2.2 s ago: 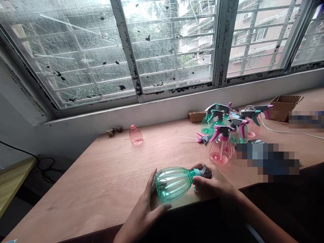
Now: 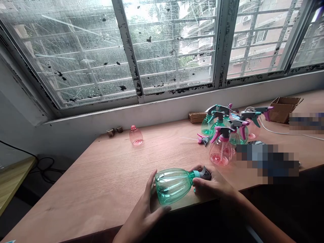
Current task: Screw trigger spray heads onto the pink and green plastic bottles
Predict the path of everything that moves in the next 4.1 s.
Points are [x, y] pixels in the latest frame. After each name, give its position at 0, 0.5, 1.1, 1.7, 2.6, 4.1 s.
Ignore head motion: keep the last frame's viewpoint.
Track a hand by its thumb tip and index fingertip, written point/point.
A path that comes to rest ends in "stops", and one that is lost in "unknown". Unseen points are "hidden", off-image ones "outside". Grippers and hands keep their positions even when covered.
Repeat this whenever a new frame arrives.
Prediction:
left hand: [167, 206]/[156, 171] [167, 207]/[156, 171] [166, 206]/[156, 171] [167, 206]/[156, 171] [170, 216]/[156, 172] [164, 203]/[157, 173]

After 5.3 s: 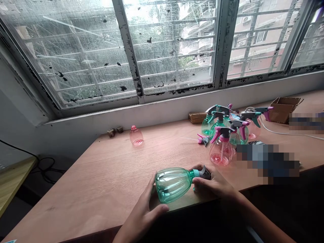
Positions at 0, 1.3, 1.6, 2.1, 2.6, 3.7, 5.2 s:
left hand: [165, 203]/[157, 173] [166, 206]/[158, 173] [165, 201]/[157, 171] [165, 203]/[156, 170] [167, 204]/[159, 172] [169, 211]/[156, 171] [168, 209]/[156, 171]

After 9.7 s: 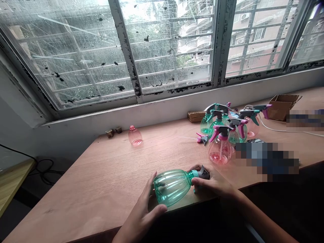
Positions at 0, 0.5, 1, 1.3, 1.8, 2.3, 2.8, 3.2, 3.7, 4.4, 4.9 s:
left hand: [163, 203]/[156, 174] [166, 207]/[156, 172] [165, 208]/[157, 173] [165, 205]/[155, 171] [167, 210]/[154, 171] [165, 207]/[155, 172] [165, 204]/[155, 171] [165, 203]/[154, 171] [164, 201]/[154, 171] [166, 204]/[155, 171] [168, 210]/[155, 172]

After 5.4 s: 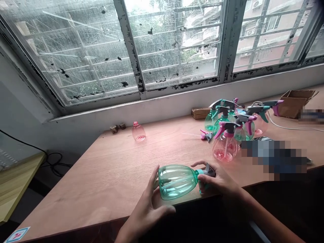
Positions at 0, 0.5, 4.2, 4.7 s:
green spray bottle with trigger head: [181, 182] [165, 196] [197, 141] [197, 141]
left hand: [173, 208]/[158, 166] [149, 184]/[152, 178] [148, 137]/[136, 126] [139, 133]/[134, 130]
right hand: [197, 176]/[191, 168] [187, 191]/[185, 192] unknown

